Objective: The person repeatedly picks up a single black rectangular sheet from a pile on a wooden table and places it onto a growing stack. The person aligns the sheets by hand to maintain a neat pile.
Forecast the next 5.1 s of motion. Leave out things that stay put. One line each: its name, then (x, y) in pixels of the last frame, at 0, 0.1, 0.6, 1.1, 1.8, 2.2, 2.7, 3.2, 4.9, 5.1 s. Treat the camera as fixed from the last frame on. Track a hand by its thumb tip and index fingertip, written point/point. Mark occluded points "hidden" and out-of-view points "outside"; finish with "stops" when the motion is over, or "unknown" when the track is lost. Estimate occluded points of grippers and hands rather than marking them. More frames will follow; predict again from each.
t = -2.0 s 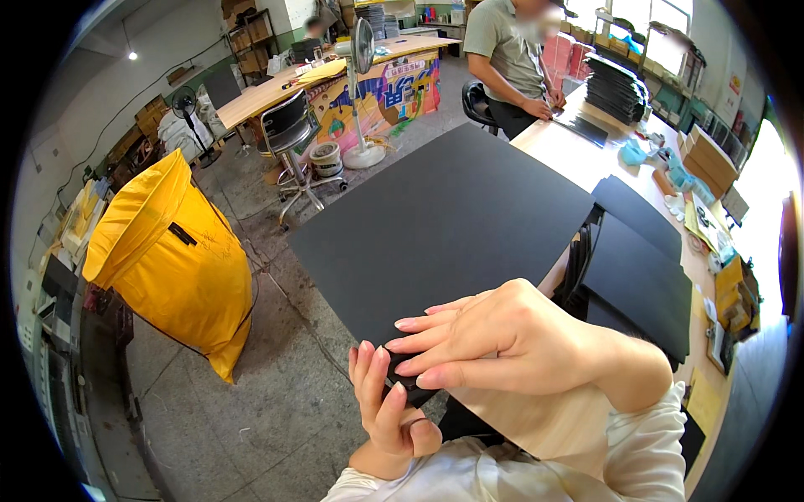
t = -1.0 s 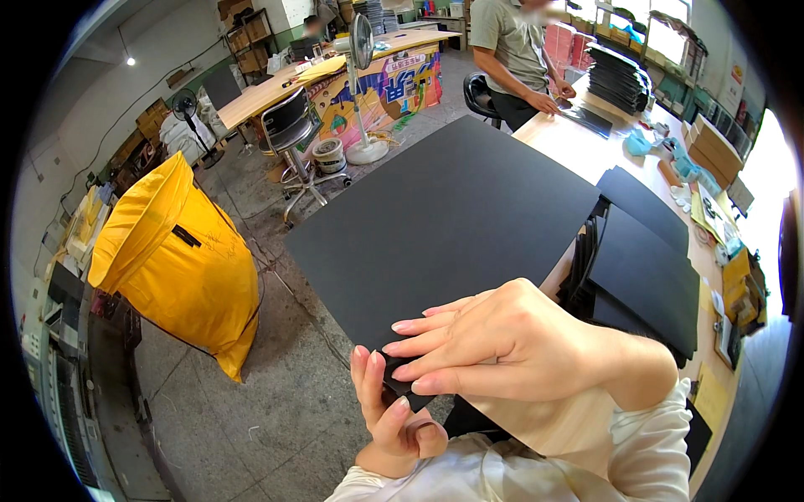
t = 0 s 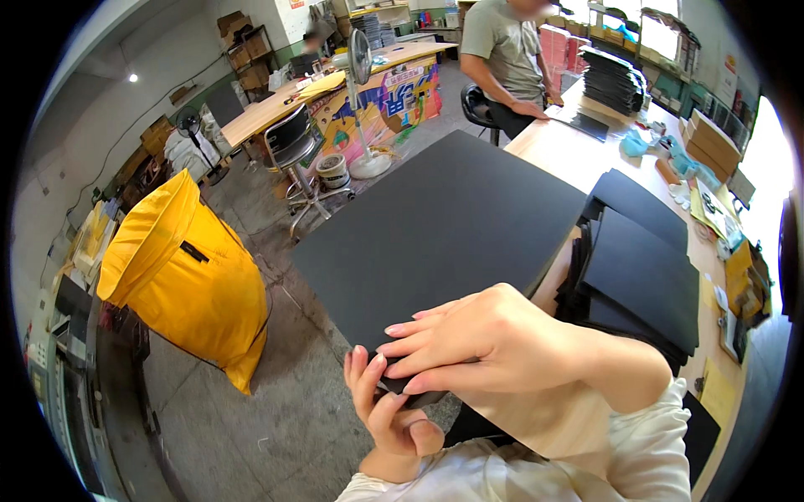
black rectangular sheet: (433, 238) (443, 237) (687, 229) (733, 445) (699, 441) stops
black rectangular sheet: hidden hidden (448, 240) (448, 240) (448, 240) (423, 246) (422, 245) (423, 247) (430, 240) (431, 239)
left hand: (420, 426)/(394, 387) (416, 427)/(390, 387) (525, 456)/(514, 420) (643, 448)/(662, 438) (450, 462)/(447, 435) (378, 426)/(375, 385) (396, 425)/(384, 369) (397, 429)/(383, 373) (400, 426)/(389, 392) (402, 424)/(390, 393)
right hand: (421, 389)/(402, 367) (424, 387)/(397, 362) (770, 307)/(768, 305) (691, 470)/(697, 461) (573, 415)/(566, 402) (422, 398)/(400, 365) (419, 380)/(402, 358) stops

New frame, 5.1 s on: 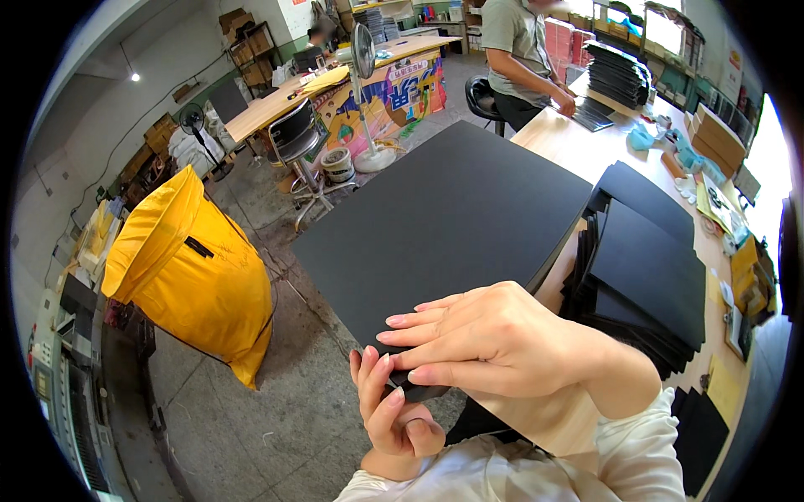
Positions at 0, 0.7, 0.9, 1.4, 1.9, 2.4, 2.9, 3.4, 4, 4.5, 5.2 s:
black rectangular sheet: (437, 232) (511, 217) (710, 201) hidden (686, 448) (667, 441) (692, 445) (658, 453) (696, 328) (646, 265) (638, 270)
thin bunch of black sheets: (649, 425) (649, 425) (649, 425) (649, 425) (626, 402) (622, 395) hidden hidden hidden hidden hidden
left hand: (406, 422)/(394, 390) (445, 446)/(410, 399) (531, 454)/(542, 420) (655, 443)/(669, 416) (673, 411)/(674, 384) (672, 406)/(673, 380) (689, 423)/(707, 394) (633, 434)/(650, 401) (658, 342)/(658, 281) (613, 270)/(599, 224) (605, 235)/(582, 225)
right hand: (423, 376)/(410, 359) (528, 349)/(510, 332) (776, 303)/(776, 290) unknown

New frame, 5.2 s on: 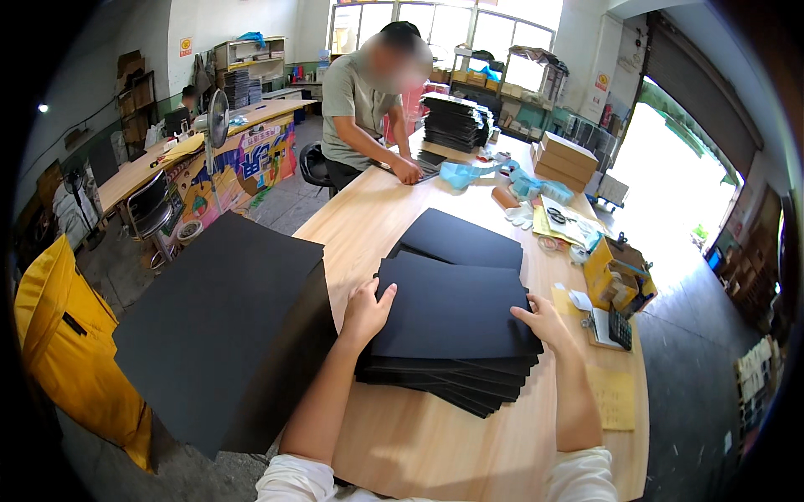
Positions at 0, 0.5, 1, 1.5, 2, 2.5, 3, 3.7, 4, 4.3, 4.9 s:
black rectangular sheet: (214, 320) (214, 320) (214, 320) (181, 327) (175, 328) (173, 329) (165, 327) (161, 321) (159, 321) (158, 321) (149, 321)
left hand: (393, 287)/(375, 280) (402, 385)/(393, 349) (178, 458)/(161, 423) (201, 440)/(151, 392) (197, 440)/(143, 396) (193, 452)/(163, 413) (195, 467)/(156, 420) (201, 459)/(152, 413) (203, 455)/(151, 413) (208, 454)/(151, 414) (206, 458)/(156, 420)
right hand: (512, 311)/(524, 298) (515, 289)/(530, 278) (227, 444)/(186, 414) (219, 437)/(176, 386) (201, 433)/(166, 388) (199, 432)/(167, 387) (192, 426)/(167, 382) (184, 413)/(172, 380) stops

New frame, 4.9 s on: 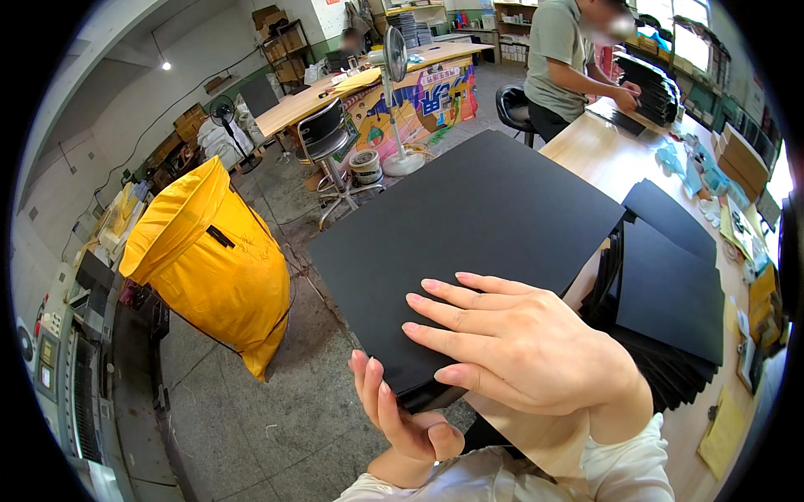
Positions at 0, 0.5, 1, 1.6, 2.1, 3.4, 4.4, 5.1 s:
black rectangular sheet: (459, 247) (455, 243) (471, 245) hidden hidden (692, 480) stops
black rectangular sheet: hidden hidden hidden (528, 298) (528, 298) (444, 270) (446, 259) (449, 255)
left hand: (435, 431)/(379, 381) (435, 429)/(374, 377) (447, 422)/(376, 376) (487, 470)/(454, 449) (627, 461)/(640, 447) (410, 427)/(397, 378) (420, 441)/(386, 383) (426, 440)/(404, 393)

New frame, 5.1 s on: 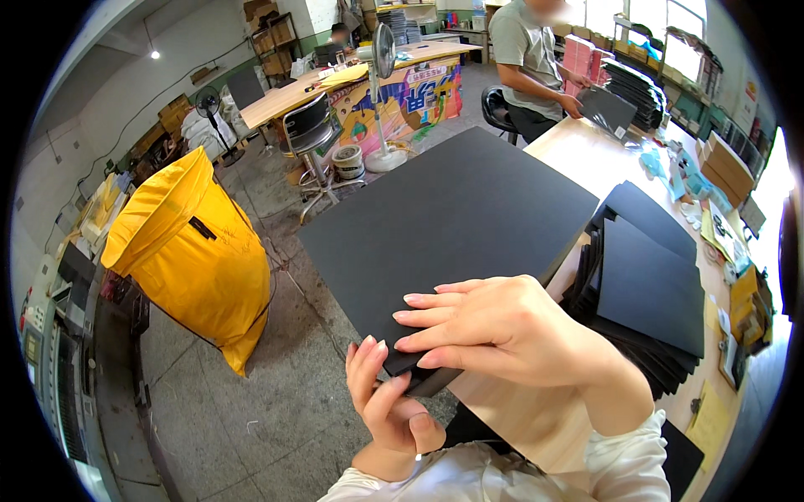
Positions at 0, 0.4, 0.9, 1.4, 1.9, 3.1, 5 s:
black rectangular sheet: (440, 236) (502, 237) (727, 328) (683, 467) (685, 456) stops
black rectangular sheet: hidden hidden (446, 223) (446, 223) (446, 223) (434, 236) (438, 238)
left hand: (415, 421)/(393, 373) (410, 424)/(368, 359) (612, 447)/(629, 430) (609, 497)/(625, 486) (629, 460)/(653, 442) (402, 406)/(381, 355) (401, 425)/(384, 384)
right hand: (435, 360)/(416, 340) (443, 337)/(402, 306) unknown

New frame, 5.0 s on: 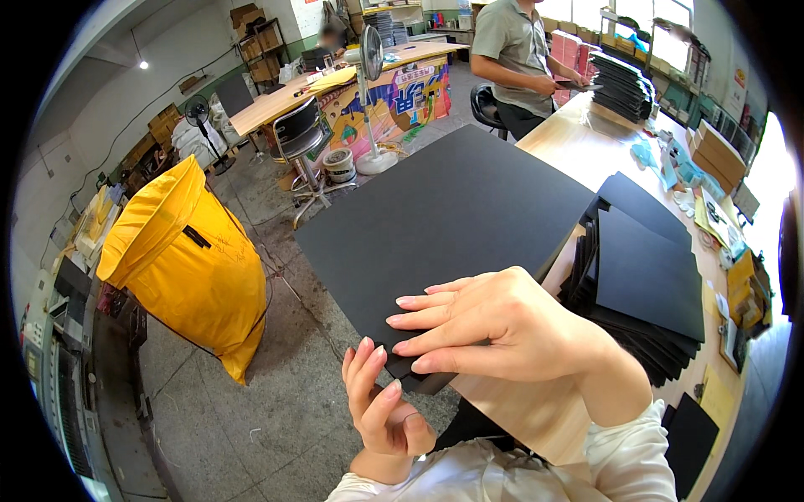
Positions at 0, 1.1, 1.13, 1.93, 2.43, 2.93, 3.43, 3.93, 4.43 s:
black rectangular sheet: (437, 232) (728, 401) (736, 408) (698, 448) (696, 441) stops
left hand: (409, 422)/(390, 381) (647, 472)/(662, 461) (647, 473)/(663, 461) (646, 464)/(667, 446) (433, 431)/(424, 404) (384, 405)/(381, 366) (400, 410)/(391, 359) (398, 411)/(389, 361) (398, 416)/(389, 374)

